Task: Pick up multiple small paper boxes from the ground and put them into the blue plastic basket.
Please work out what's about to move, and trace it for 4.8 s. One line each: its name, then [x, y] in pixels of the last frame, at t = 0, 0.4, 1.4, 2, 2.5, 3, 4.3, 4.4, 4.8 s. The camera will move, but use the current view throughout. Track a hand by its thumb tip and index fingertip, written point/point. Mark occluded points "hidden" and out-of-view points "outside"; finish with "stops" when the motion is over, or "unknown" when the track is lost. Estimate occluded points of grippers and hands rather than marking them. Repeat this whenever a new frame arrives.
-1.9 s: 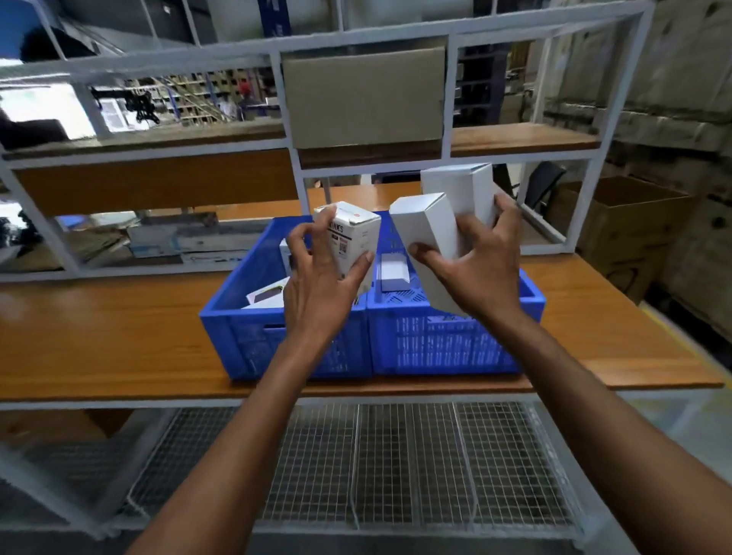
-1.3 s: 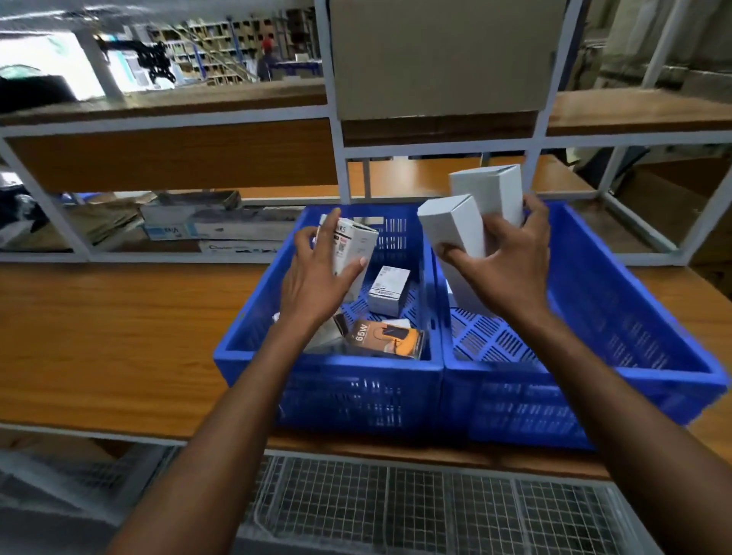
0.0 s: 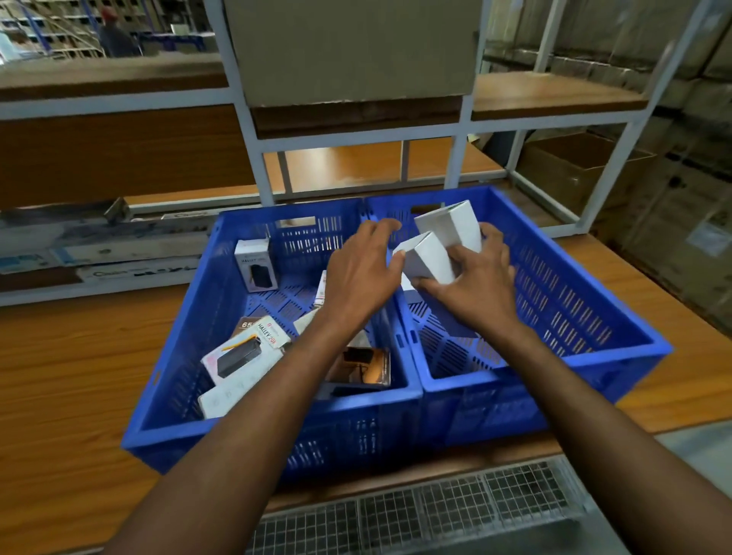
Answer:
plain white paper box: [429, 269] [443, 293] [455, 349] [455, 349] hidden hidden hidden hidden hidden
white paper box with a thin line: [452, 232] [454, 251] [489, 343] [489, 343] hidden hidden hidden hidden hidden
left hand: [402, 250]/[396, 224] [396, 270]/[407, 262] [457, 311]/[453, 302] outside unknown
right hand: [416, 279]/[444, 259] [420, 302]/[448, 278] [501, 290]/[519, 302] outside unknown

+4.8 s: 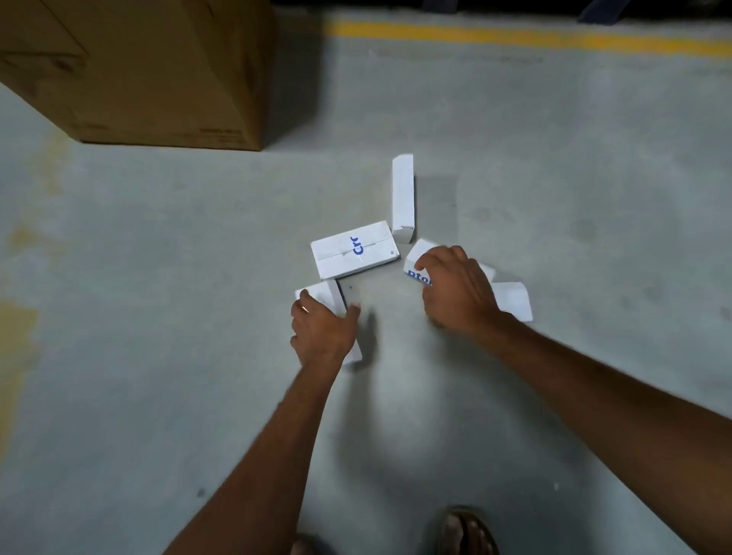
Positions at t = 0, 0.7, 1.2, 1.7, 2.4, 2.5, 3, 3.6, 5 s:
long plain white paper box: [328, 322] [360, 309] [358, 283] [384, 312] [394, 313] [388, 303] [249, 160] hidden hidden
white paper box marked Crr in blue: [355, 249] [355, 249] [363, 243] [382, 269] [369, 273] [353, 269] [114, 115] hidden hidden
white paper box with blue writing on its side: [444, 266] [436, 270] [455, 264] [480, 312] [471, 325] [461, 310] [398, 186] hidden hidden
white paper box with blue writing on its end: [509, 302] [509, 302] [509, 302] [509, 305] [514, 320] [507, 313] [458, 69] hidden hidden
left hand: [356, 304]/[304, 296] [385, 330]/[345, 295] [375, 298]/[367, 260] [404, 319]/[382, 292] [415, 308]/[384, 295] [409, 297]/[373, 289] [241, 108]/[96, 137] unknown
right hand: [435, 291]/[422, 270] [418, 294]/[432, 250] [429, 278]/[452, 232] [474, 311]/[477, 296] [470, 327]/[469, 312] [463, 315]/[463, 293] [424, 201]/[474, 122] unknown

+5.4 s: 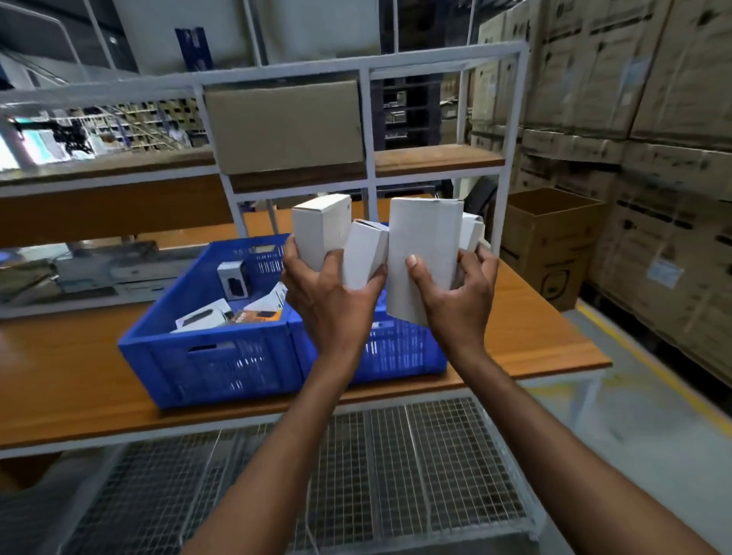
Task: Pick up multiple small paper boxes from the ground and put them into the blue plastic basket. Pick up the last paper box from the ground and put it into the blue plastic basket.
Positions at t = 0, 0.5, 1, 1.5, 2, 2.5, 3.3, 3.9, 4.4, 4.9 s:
long plain white paper box: [364, 257] [347, 257] [364, 300] [365, 293] [365, 293] hidden hidden hidden hidden hidden
white paper box marked Crr in blue: [321, 232] [330, 241] [350, 308] [358, 322] stops
white paper box with blue writing on its side: [422, 259] [383, 250] [383, 293] [382, 288] [382, 288] hidden hidden hidden hidden hidden
white paper box with blue writing on its end: [470, 235] [407, 235] [401, 311] [397, 298] hidden hidden hidden hidden hidden hidden
left hand: [381, 267]/[344, 253] [359, 250]/[336, 246] [374, 297]/[352, 282] [362, 282]/[357, 272] [490, 325]/[499, 308] unknown
right hand: [410, 256]/[441, 249] [375, 234]/[393, 243] [389, 293]/[407, 288] [394, 281]/[391, 280] [526, 335]/[520, 324] unknown

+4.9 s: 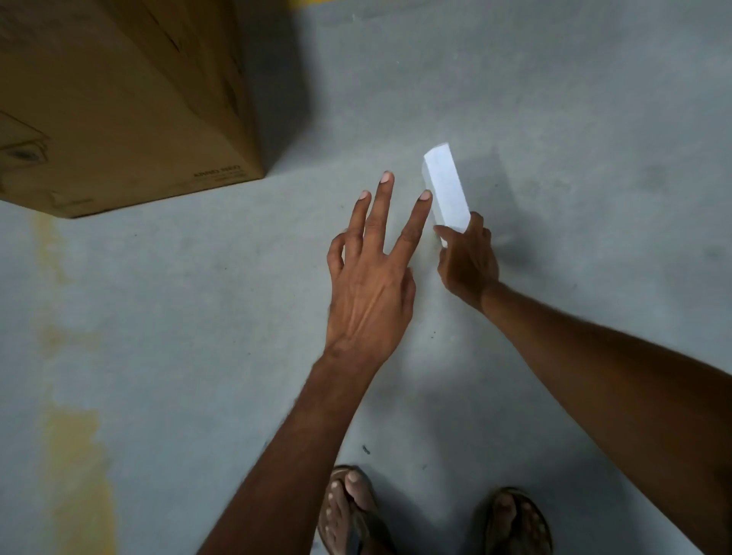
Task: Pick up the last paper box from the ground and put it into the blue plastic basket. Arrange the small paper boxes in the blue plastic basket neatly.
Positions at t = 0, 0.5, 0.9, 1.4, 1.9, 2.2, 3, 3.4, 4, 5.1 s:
tall plain white paper box: [446, 192] outside hidden hidden hidden hidden hidden hidden hidden hidden
right hand: [447, 251]/[443, 227] [548, 67]/[599, 8] unknown

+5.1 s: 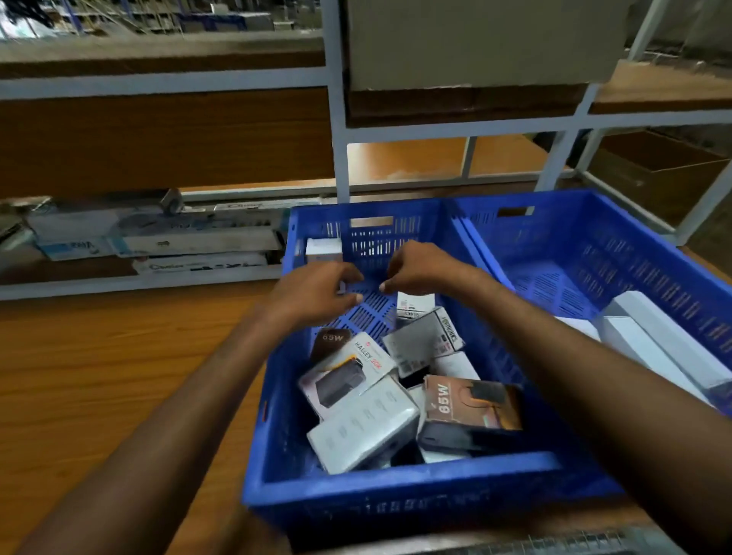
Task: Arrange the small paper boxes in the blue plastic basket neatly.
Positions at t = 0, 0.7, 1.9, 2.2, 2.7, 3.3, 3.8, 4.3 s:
small 65W box with printed labels: [422, 340] [422, 340] [422, 340] [422, 340] [422, 340] [422, 340] [394, 299] [379, 264]
small white Halley box: [415, 304] [400, 282] [371, 252] [368, 256] [352, 243] [353, 230] stops
left hand: [363, 298]/[363, 278] [372, 287]/[368, 282] [352, 243]/[350, 261] [319, 226]/[326, 215] [309, 234]/[319, 223] [335, 267]/[343, 257] [386, 285]/[375, 286] [358, 232]/[365, 258]
right hand: [383, 292]/[396, 288] [393, 303]/[411, 269] [390, 268]/[384, 241] [386, 271]/[376, 242] [371, 268]/[374, 235] [408, 287]/[406, 258] [402, 320]/[387, 286] [386, 292]/[378, 239]

